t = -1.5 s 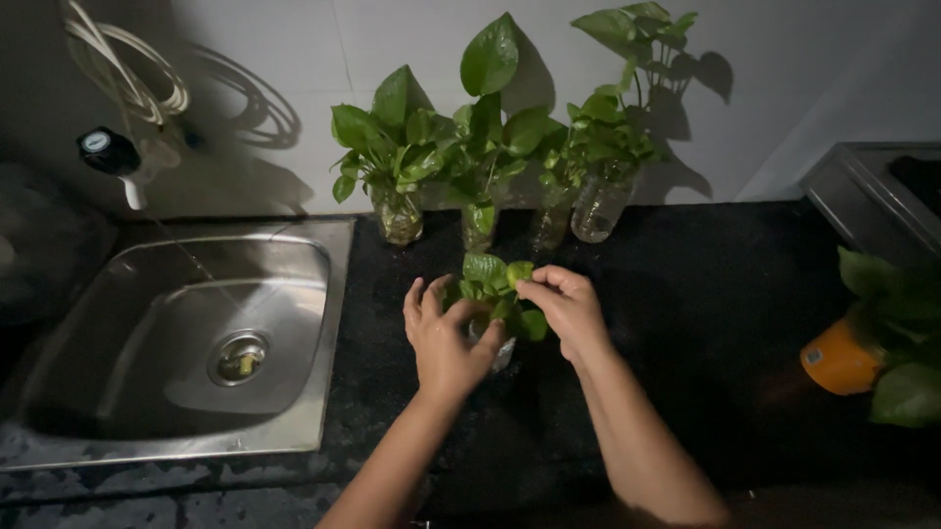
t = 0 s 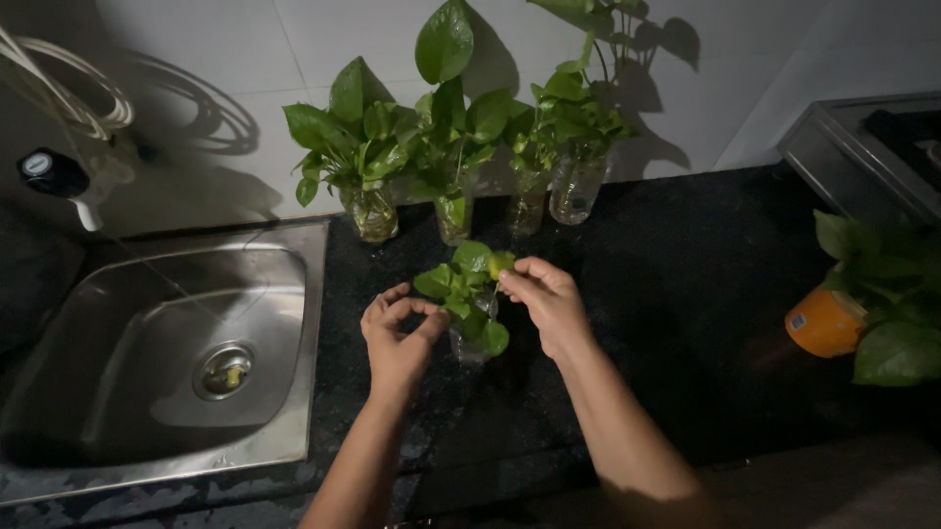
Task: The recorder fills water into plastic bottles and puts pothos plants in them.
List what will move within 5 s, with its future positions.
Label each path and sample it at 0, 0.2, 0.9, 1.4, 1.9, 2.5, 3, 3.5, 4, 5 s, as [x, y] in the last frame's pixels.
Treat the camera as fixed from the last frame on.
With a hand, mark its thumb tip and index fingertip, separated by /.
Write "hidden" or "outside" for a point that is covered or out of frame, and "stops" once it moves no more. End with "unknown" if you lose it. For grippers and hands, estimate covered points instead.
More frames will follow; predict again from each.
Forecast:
small bunch of pothos cuttings: [468, 288] [467, 289] [470, 289] [473, 285] [475, 287] [476, 292] [477, 299] [474, 289] [477, 297] [486, 302]
left hand: [445, 320]/[435, 314] [446, 319]/[436, 314] [430, 299]/[411, 290] [430, 300]/[418, 271] [426, 263]/[423, 254] [453, 273]/[445, 275] [449, 290]/[448, 294] [444, 303]/[444, 301] [449, 313]/[451, 307] [431, 322]/[449, 324]
right hand: [502, 275]/[500, 277] [499, 274]/[497, 277] [498, 288]/[497, 286] [505, 286]/[506, 286] [519, 285]/[517, 292] [499, 276]/[500, 281] [492, 329]/[503, 311] [514, 318]/[522, 307] [506, 343]/[513, 330] [488, 364]/[508, 327]

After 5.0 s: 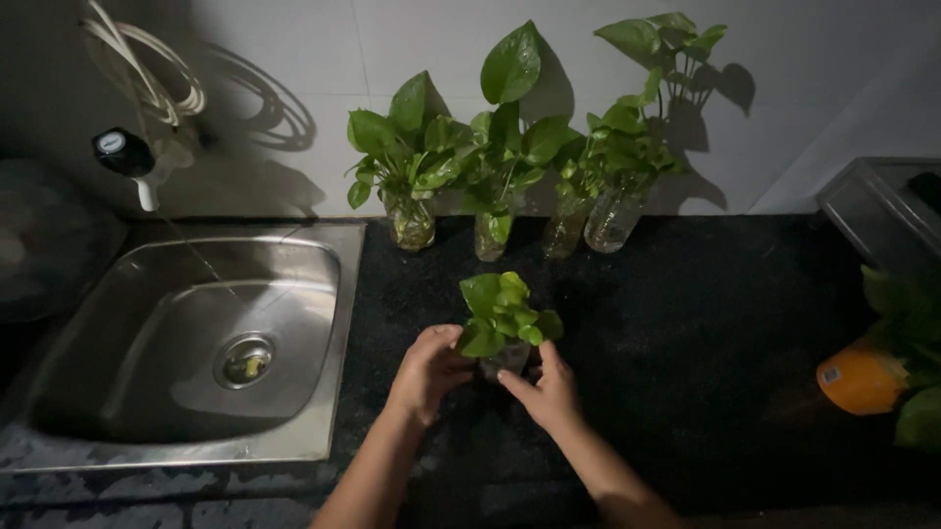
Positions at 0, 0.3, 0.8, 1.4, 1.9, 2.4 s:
small clear plastic bottle: [504, 360] [504, 360] [504, 360] [504, 360] [504, 338] [557, 280]
small bunch of pothos cuttings: [506, 313] [505, 318] [505, 316] [506, 315] [512, 302] [559, 254]
left hand: [452, 327]/[468, 331] [462, 338]/[463, 336] [459, 335]/[459, 330] [433, 335]/[445, 342] [445, 362]/[421, 338] [449, 365]/[423, 339]
right hand: [501, 375]/[523, 341] [535, 355]/[560, 331] [512, 365]/[525, 357] [503, 387]/[538, 343] [496, 362]/[530, 330] [536, 315]/[565, 291]

